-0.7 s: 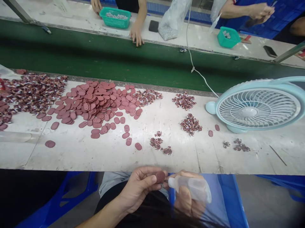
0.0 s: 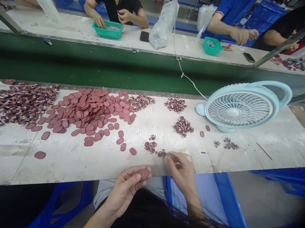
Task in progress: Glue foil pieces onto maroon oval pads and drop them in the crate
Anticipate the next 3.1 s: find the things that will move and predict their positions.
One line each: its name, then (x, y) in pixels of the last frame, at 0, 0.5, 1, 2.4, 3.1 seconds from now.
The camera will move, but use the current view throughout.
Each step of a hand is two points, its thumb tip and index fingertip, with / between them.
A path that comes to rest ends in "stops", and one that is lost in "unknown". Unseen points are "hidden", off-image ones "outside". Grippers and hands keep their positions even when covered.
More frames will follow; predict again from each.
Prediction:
maroon oval pad: (144, 174) (147, 175) (154, 181) (189, 181) (185, 178)
maroon oval pad: (133, 151) (133, 151) (133, 151) (127, 159) (134, 163)
shiny foil piece: hidden (170, 160) (157, 178) (189, 181) (185, 177)
left hand: (142, 173)/(146, 168) (146, 177)/(148, 170) (153, 185)/(151, 183) (136, 160)/(132, 159) (132, 164)/(135, 157)
right hand: (171, 158)/(170, 153) (170, 166)/(170, 160) (156, 184)/(154, 181) (185, 174)/(186, 174) (182, 174)/(183, 173)

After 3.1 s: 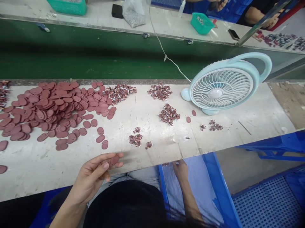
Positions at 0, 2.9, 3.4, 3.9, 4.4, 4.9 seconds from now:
clear plastic glue bottle: (177, 139) (175, 161) (174, 141) stops
maroon oval pad: (112, 161) (136, 174) (124, 170) (128, 173) (136, 176) (137, 174)
shiny foil piece: (149, 145) (149, 145) (149, 145) (149, 170) (142, 172) (142, 171)
left hand: (111, 162)/(115, 155) (136, 174)/(141, 166) (123, 168)/(130, 163) (128, 174)/(133, 165) (135, 179)/(137, 168) (136, 176)/(134, 180)
right hand: (173, 160)/(175, 159) (174, 159)/(167, 155) (161, 150)/(156, 144) (147, 168)/(144, 167) (139, 177)/(138, 174) (140, 175)/(139, 172)

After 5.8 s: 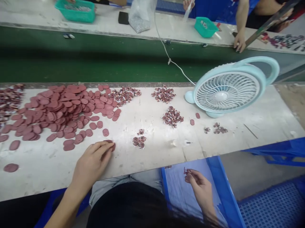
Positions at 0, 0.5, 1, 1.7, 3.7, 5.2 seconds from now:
clear plastic glue bottle: (178, 143) (178, 143) (178, 143) (177, 143) (179, 173) (179, 144)
maroon oval pad: (187, 173) (177, 171) (180, 170) hidden hidden hidden
maroon oval pad: (113, 146) (116, 148) (117, 147) (140, 176) (144, 178) (138, 178)
shiny foil piece: (186, 172) (177, 170) (180, 170) hidden hidden hidden
left hand: (112, 150)/(115, 145) (116, 151)/(117, 144) (119, 150)/(117, 146) (138, 169)/(144, 167) (144, 178)/(144, 172) (138, 181)/(137, 175)
right hand: (188, 174)/(188, 172) (176, 169)/(176, 167) (178, 166)/(178, 166) (183, 142)/(178, 139) (174, 173)/(172, 164) (144, 181)/(143, 175)

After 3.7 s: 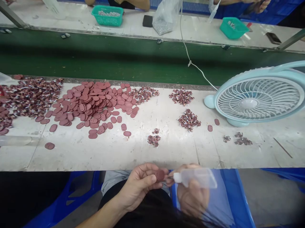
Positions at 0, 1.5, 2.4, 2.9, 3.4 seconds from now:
clear plastic glue bottle: (195, 178) (194, 149) stops
maroon oval pad: (160, 175) (155, 174) (157, 172) (187, 180) (199, 182)
shiny foil piece: hidden (157, 172) (158, 171) (188, 178) (199, 182)
left hand: (159, 176)/(158, 170) (153, 177)/(152, 171) (154, 176)/(153, 178) (131, 145)/(133, 138) unknown
right hand: (191, 176)/(188, 167) (159, 178)/(158, 172) (159, 175)/(158, 172) (187, 183)/(188, 177) (197, 177)/(197, 176)

